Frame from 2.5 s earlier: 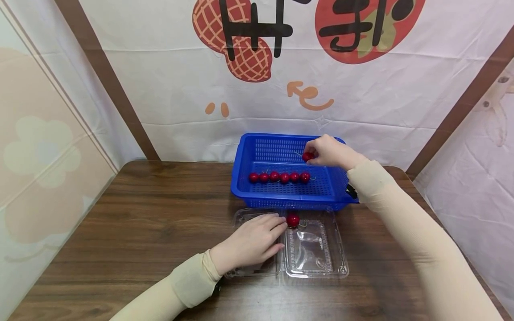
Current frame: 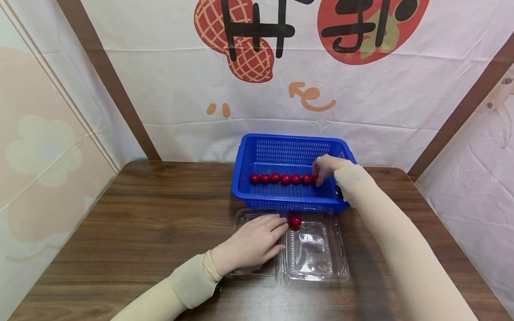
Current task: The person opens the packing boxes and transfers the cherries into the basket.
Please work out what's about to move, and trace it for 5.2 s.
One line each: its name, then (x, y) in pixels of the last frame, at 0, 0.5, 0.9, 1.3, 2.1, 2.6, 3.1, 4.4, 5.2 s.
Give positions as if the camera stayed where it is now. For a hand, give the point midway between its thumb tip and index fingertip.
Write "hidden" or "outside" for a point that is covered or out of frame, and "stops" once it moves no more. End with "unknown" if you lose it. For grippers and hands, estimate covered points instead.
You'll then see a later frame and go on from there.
right hand: (304, 180) (304, 180) (304, 180) (304, 177) (305, 163) (307, 167) (306, 177) (293, 220) (287, 226)

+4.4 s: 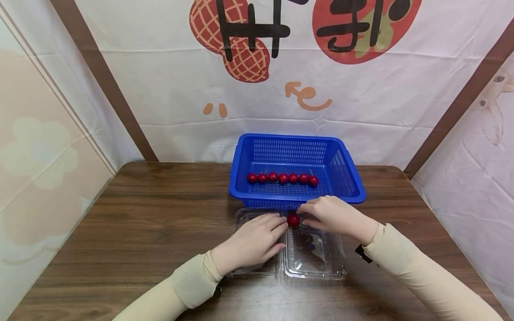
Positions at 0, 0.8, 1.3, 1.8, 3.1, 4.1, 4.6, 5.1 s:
red cherry: (293, 220) (293, 224) (293, 226) (293, 226) (298, 223) (307, 203) (311, 180) (312, 166)
right hand: (291, 219) (284, 225) (283, 228) (282, 229) (286, 226) (294, 207) (297, 184) (299, 169)

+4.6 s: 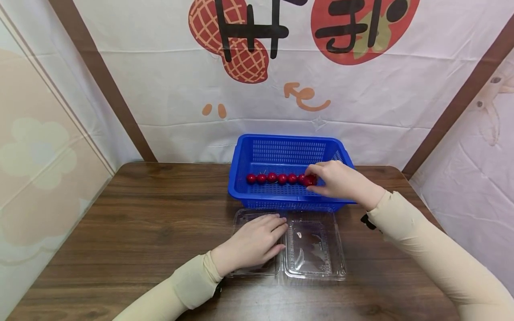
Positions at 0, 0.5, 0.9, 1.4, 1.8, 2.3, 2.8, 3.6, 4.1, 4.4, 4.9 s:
red cherry: (310, 180) (311, 166) (309, 161) (310, 160) (312, 161) (314, 167) (318, 173) (319, 179) stops
right hand: (296, 185) (298, 169) (297, 165) (298, 162) (302, 164) (304, 170) (307, 174) (309, 179) stops

